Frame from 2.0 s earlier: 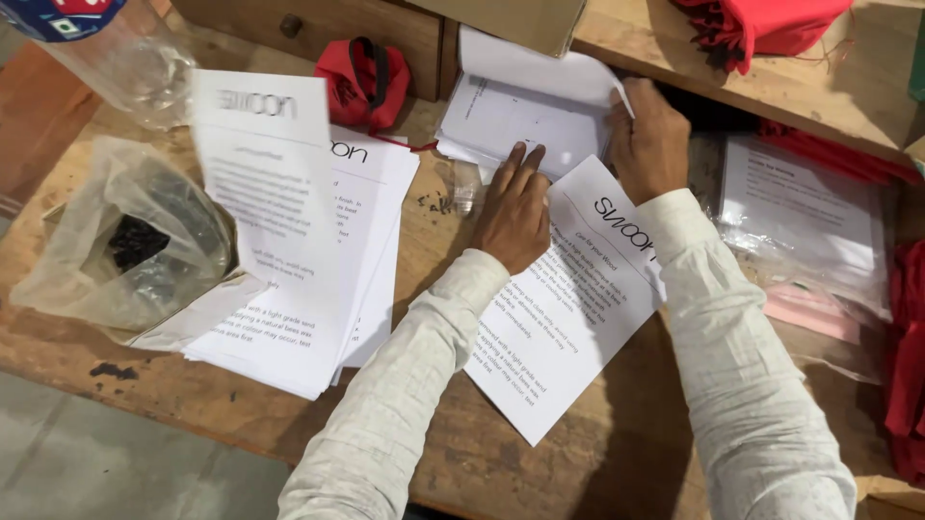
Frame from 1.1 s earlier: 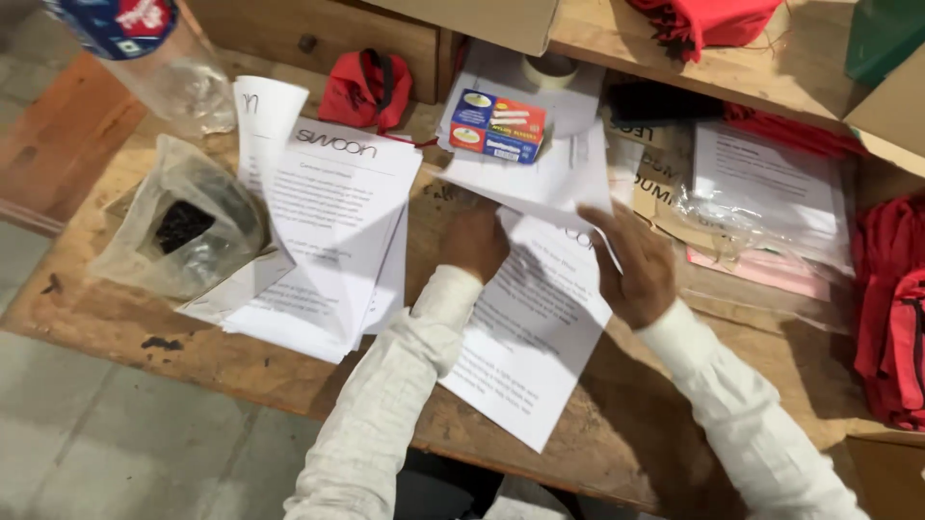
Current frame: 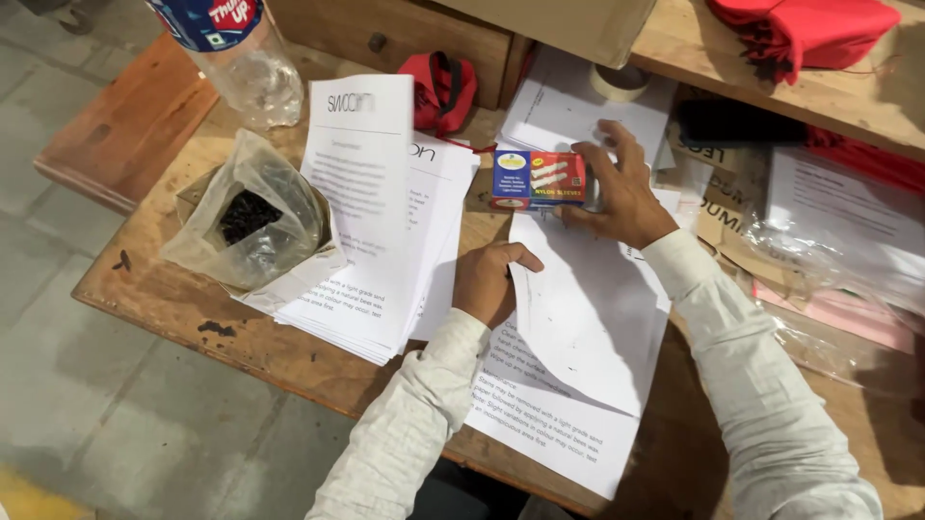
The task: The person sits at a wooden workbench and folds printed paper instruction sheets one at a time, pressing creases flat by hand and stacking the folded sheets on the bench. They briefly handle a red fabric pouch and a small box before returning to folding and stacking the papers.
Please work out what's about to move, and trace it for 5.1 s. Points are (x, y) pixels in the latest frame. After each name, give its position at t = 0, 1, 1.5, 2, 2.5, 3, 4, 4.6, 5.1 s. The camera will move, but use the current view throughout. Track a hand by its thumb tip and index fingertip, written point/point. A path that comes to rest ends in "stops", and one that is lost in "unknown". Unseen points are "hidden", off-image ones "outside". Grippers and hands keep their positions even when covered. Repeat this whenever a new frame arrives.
Swoon assembly diagram sheet: (585, 296) (580, 290) (581, 340) (606, 334) (647, 314) (606, 377) (587, 361) (583, 359) (582, 354)
Swoon wood care text sheet: (556, 412) (558, 434) (559, 512) (561, 490) (563, 457) (489, 441) hidden hidden hidden
small red and blue box: (538, 178) (624, 79) (624, 79) hidden hidden hidden hidden hidden hidden
left hand: (522, 270)/(536, 268) (523, 288)/(534, 282) (508, 325)/(488, 277) (524, 330)/(512, 287) (557, 382)/(526, 295) (549, 356)/(520, 294) (549, 371)/(538, 322) (548, 377)/(536, 335) (548, 374)/(534, 331)
right hand: (563, 218)/(574, 148) (656, 211)/(682, 176) (662, 303)/(688, 258) (673, 300)/(703, 270) (736, 294)/(756, 270) (696, 340)/(719, 298) (661, 323)/(687, 285) (645, 294)/(702, 242) (627, 299)/(659, 257)

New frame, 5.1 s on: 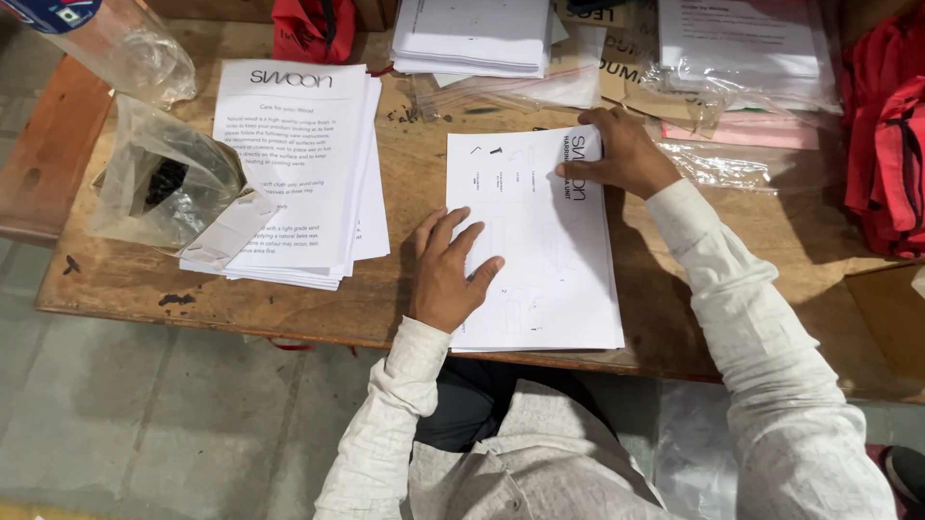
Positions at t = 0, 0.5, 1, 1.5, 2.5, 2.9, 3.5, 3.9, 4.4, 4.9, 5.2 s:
right hand: (560, 177)/(582, 130) (577, 265)/(578, 225) (593, 281)/(593, 233) (586, 263)/(604, 213) (572, 166)/(615, 121) (576, 158)/(593, 147) (577, 250)/(570, 213) (580, 341)/(605, 288) (554, 400)/(621, 318) (537, 388)/(618, 326) (609, 356)/(624, 286)

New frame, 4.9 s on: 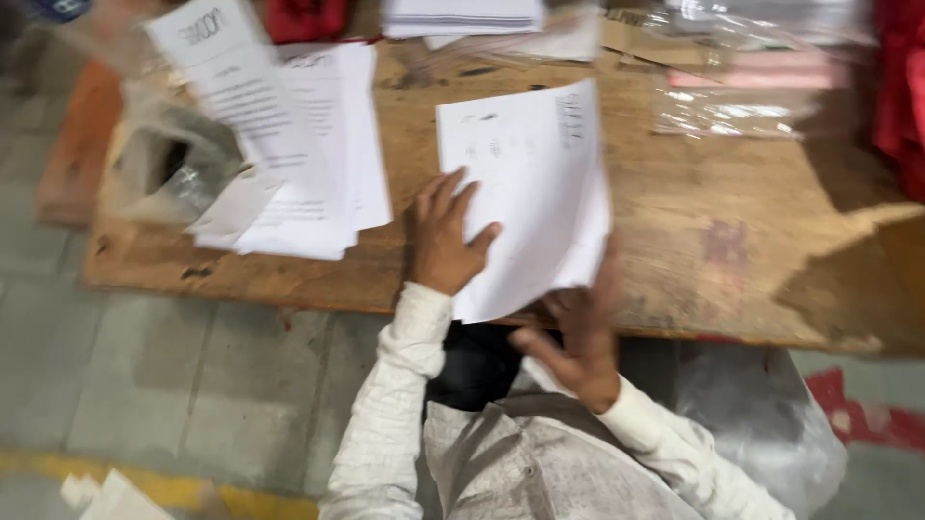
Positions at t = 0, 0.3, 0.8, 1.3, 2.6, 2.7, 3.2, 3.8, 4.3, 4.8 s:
Swoon assembly diagram sheet: (523, 199) (516, 197) (529, 191) (504, 192) (535, 178) (528, 192) (510, 190) (512, 196) (514, 194) (509, 207)
left hand: (497, 228)/(476, 185) (497, 228)/(474, 185) (496, 221)/(459, 171) (479, 159)/(454, 135) (409, 185)/(402, 179) (409, 188)/(407, 181) (397, 174)/(384, 146) (397, 179)/(394, 155) (398, 178)/(397, 158) (413, 180)/(414, 158)
right hand: (527, 336)/(601, 269) (595, 300)/(614, 232) (559, 275)/(563, 259) (490, 213)/(491, 202) (638, 152)/(647, 131) (632, 161)/(634, 150) (619, 186)/(623, 158) (623, 217)/(641, 159) (620, 219)/(642, 151) (575, 223)/(571, 185)

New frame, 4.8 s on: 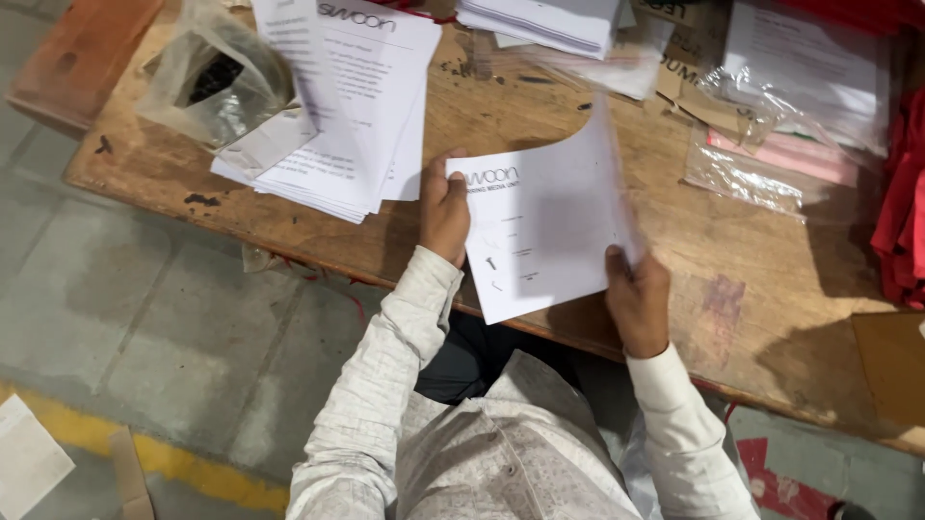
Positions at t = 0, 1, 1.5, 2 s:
Swoon assembly diagram sheet: (546, 224) (517, 227) stops
right hand: (608, 256)/(613, 219) (539, 298)/(504, 257) (510, 320)/(505, 260) (524, 275)/(542, 193)

